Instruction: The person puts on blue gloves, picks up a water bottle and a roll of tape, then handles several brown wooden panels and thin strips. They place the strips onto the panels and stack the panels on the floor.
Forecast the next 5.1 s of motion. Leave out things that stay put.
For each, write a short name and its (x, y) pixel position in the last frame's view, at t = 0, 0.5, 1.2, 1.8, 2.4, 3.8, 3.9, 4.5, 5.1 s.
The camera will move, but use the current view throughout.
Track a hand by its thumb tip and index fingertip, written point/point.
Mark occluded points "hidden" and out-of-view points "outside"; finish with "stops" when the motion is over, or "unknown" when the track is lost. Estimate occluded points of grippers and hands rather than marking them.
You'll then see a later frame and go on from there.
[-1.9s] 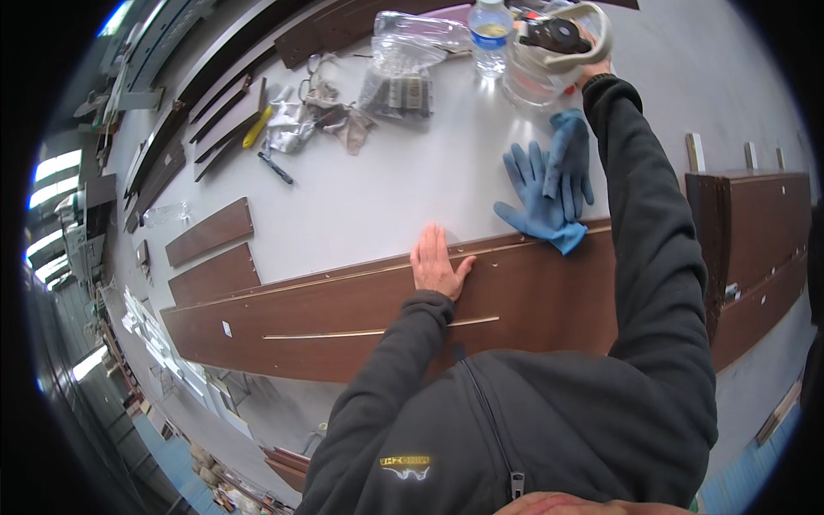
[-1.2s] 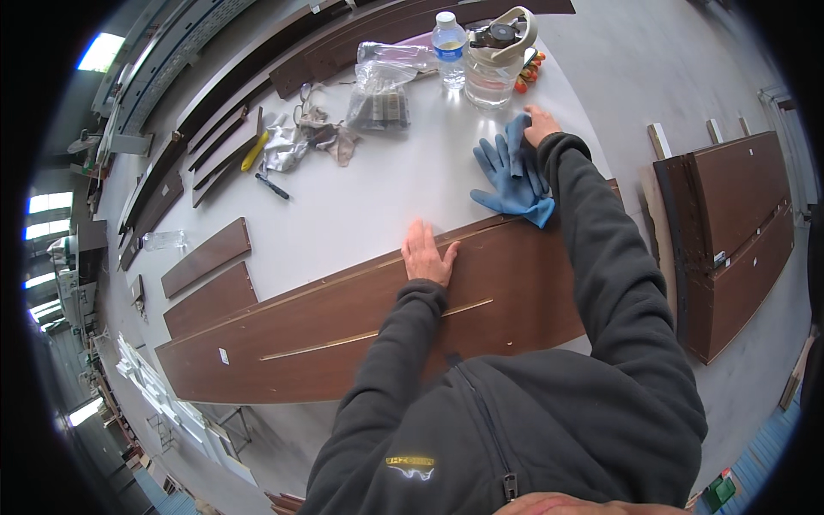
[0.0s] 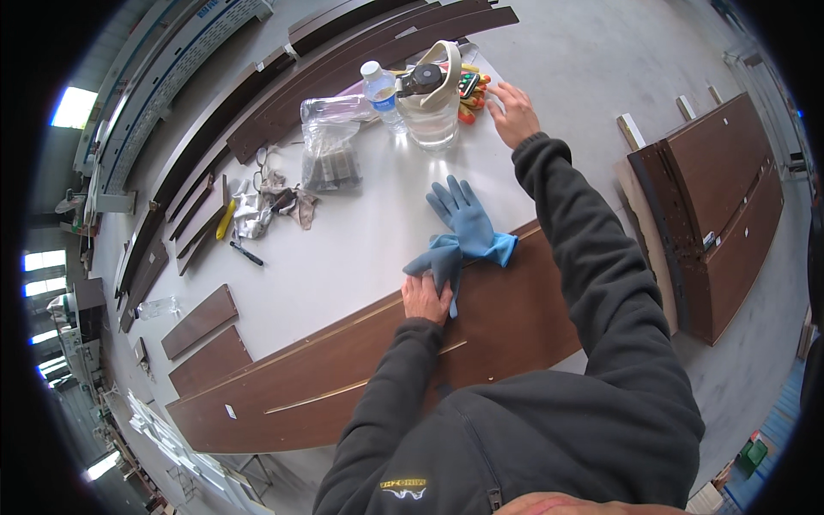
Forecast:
black smartphone: (469, 85) (463, 77) (464, 82) (467, 80) (469, 82) (469, 82) (469, 82) (466, 85) (452, 78)
right hand: (487, 101)/(489, 89) (447, 90)/(453, 85) (462, 88)/(459, 79) (478, 93)/(478, 85) (458, 172)/(457, 161) (481, 170)/(481, 167) (487, 152)/(488, 146) (480, 77)/(487, 76) (452, 68)/(451, 58)

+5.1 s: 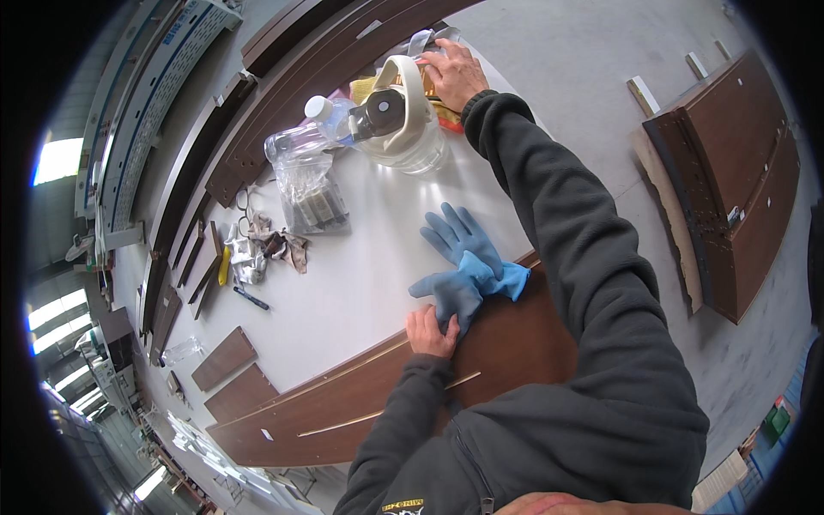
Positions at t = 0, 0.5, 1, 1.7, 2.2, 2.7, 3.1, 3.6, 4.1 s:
blue work glove: (456, 290) (456, 290) (456, 290) (455, 291) (458, 283) (434, 325) (406, 366) (435, 368) (473, 375)
black smartphone: (430, 80) (447, 82) (449, 82) stops
left hand: (453, 316)/(435, 306) (454, 316)/(436, 307) (454, 319)/(436, 307) (454, 317)/(436, 307) (455, 312)/(436, 302) (440, 335)/(421, 331) (427, 380)/(429, 369) (446, 398)/(446, 387) (471, 407)/(479, 401)
right hand: (429, 65)/(427, 52) (463, 67)/(459, 61) (460, 70)/(459, 63) (463, 67)/(464, 61) (485, 244)/(491, 242) (454, 325)/(454, 316) (442, 385)/(428, 386) (451, 377)/(438, 372) (480, 356)/(446, 334)

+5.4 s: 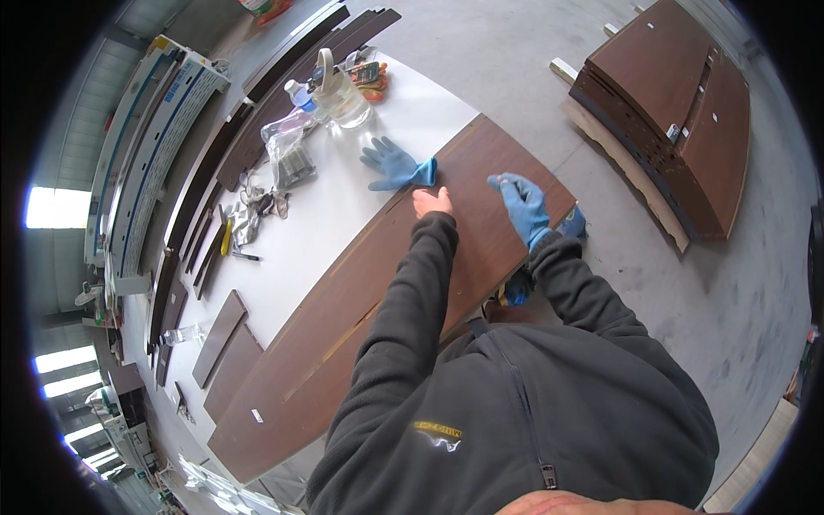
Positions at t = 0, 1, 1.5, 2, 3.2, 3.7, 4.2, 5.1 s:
blue work glove: (523, 206) (568, 314) (621, 367) (647, 408) (689, 421) (692, 442) (722, 405) (732, 309)
blue work glove: (399, 167) (530, 293) (601, 318) (644, 370) (702, 391) (708, 420) (745, 383) (749, 283)
left hand: (445, 189)/(424, 193) (544, 280)/(547, 281) (599, 338)/(607, 328) (638, 382)/(639, 380) (714, 379)/(704, 391) (719, 427)/(722, 415) (762, 367)/(753, 379) (767, 270)/(760, 287)
right hand: (503, 183)/(495, 180) (553, 291)/(557, 283) (626, 351)/(631, 340) (652, 400)/(655, 396) (701, 410)/(698, 413) (703, 430)/(702, 430) (737, 391)/(735, 373) (726, 303)/(717, 297)

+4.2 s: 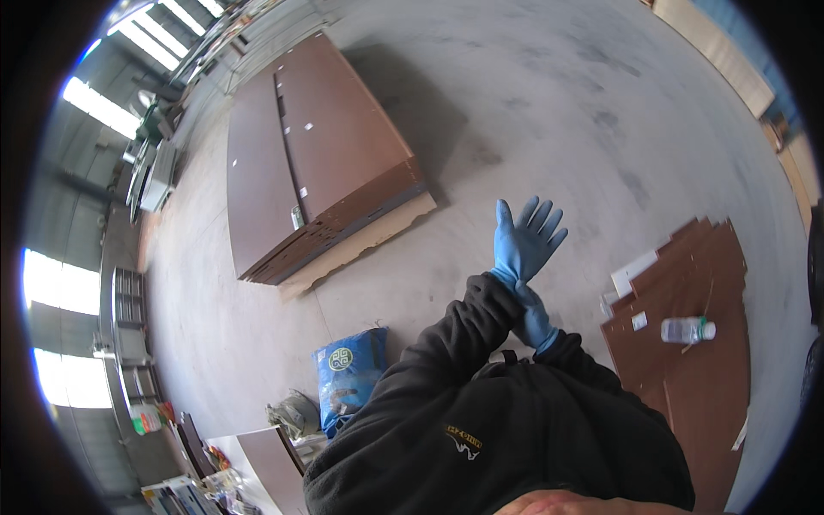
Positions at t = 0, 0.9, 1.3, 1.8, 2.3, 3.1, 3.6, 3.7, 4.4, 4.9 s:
blue work glove: (532, 318) (391, 282) (385, 377) (397, 484) (410, 506) (549, 483) (633, 447) (657, 416) (690, 335) (627, 469)
blue work glove: (523, 245) (329, 284) (342, 413) outside (525, 501) (694, 318) (692, 319) (691, 321) (698, 325) (694, 394)
clear water bottle with white cap and green label: (685, 331) (685, 331) (685, 331) (685, 331) (685, 331) (687, 333) (686, 329) (687, 331) (690, 332) (683, 407)
green tape roll: (699, 325) (699, 325) (699, 325) (699, 325) (699, 325) (699, 325) (699, 325) (699, 325) (672, 405) (640, 466)
thin flexible strip: (701, 321) (701, 321) (701, 321) (701, 321) (701, 321) (701, 321) (701, 321) (701, 321) (708, 312) (659, 469)
left hand: (501, 201)/(538, 199) (309, 253)/(339, 255) (313, 394)/(342, 387) outside/(373, 507) outside/(523, 513) (700, 337)/(718, 312) (701, 331)/(709, 315) (700, 333)/(708, 317) (700, 333)/(708, 323) (688, 411)/(701, 405)
right hand: (520, 281)/(493, 276) (372, 303)/(375, 304) (392, 404)/(383, 406) (425, 498)/(425, 499) (431, 512)/(437, 504) (569, 470)/(566, 464) (646, 429)/(643, 429) (666, 399)/(667, 398) (692, 323)/(696, 326) (645, 461)/(642, 462)

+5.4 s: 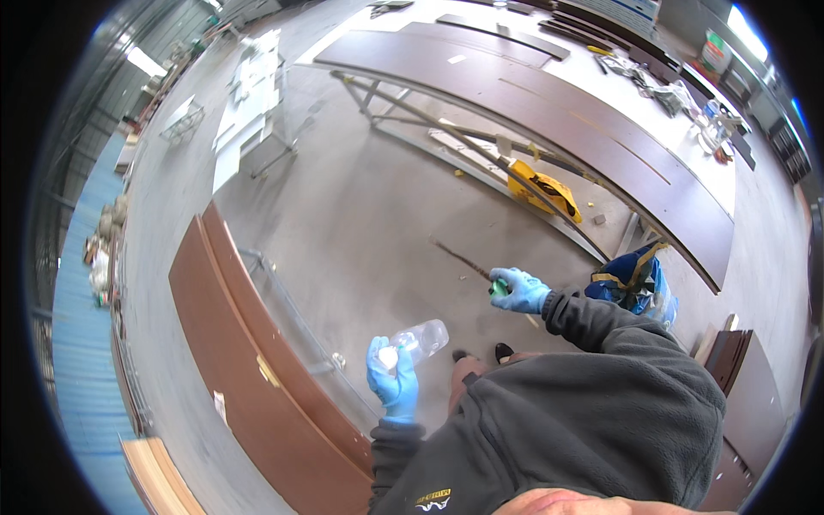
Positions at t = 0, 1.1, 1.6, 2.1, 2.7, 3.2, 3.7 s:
blue work glove: (521, 291) (653, 145) (644, 112) (632, 96) (635, 93) (630, 160) (632, 176)
blue work glove: (393, 382) (561, 42) (568, 24) (564, 20) (564, 18) (584, 99) hidden
clear water bottle with white cap and green label: (416, 344) (580, 59) (580, 37) (575, 35) (576, 34) stops
green tape roll: (500, 288) (643, 134) (634, 106) (623, 91) (631, 82) stops
thin flexible strip: (467, 263) (640, 104) (632, 84) (620, 74) stops
left hand: (402, 351)/(378, 340) (584, 41)/(575, 29) (585, 23)/(579, 15) (580, 20)/(575, 12) (580, 19)/(569, 4) (597, 114)/(602, 98) unknown
right hand: (495, 299)/(494, 277) (640, 130)/(648, 127) (632, 102)/(639, 100) (625, 90)/(629, 88) (625, 86)/(635, 80) (616, 146)/(630, 144) (620, 160)/(637, 160)

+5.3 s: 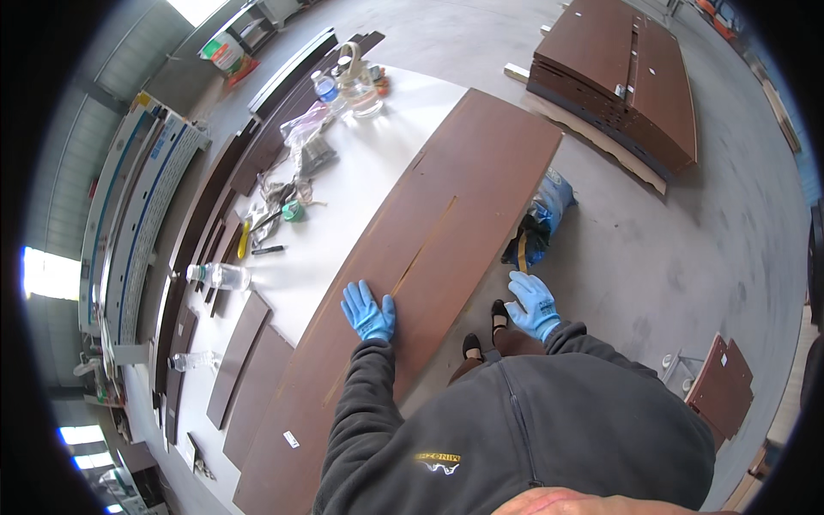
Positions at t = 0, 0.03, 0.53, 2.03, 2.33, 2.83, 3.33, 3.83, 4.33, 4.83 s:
blue work glove: (533, 305) (537, 306) (624, 285) (610, 79) (555, 48) (466, 24) (392, 24) (372, 35) (364, 24) outside
blue work glove: (369, 314) (370, 314) (502, 232) (541, 140) (535, 80) (430, 56) (392, 57) (384, 56) (384, 44) outside
narrow brown wooden board: (277, 129) (277, 129) (277, 129) (277, 129) (277, 129) (277, 129) (277, 129) (346, 120) (345, 110) (355, 38)
left hand: (389, 299)/(361, 282) (389, 299)/(361, 282) (522, 223)/(498, 198) (548, 131)/(539, 145) (533, 67)/(526, 80) (422, 43)/(419, 56) (373, 52)/(378, 61) (365, 52)/(369, 68) (368, 46)/(367, 55) outside
right hand: (512, 304)/(515, 285) (518, 305)/(521, 286) (609, 277)/(614, 265) (598, 76)/(597, 79) (544, 48)/(541, 52) (455, 28)/(453, 32) (383, 27)/(382, 33) (367, 40)/(370, 46) (368, 27)/(370, 28) outside

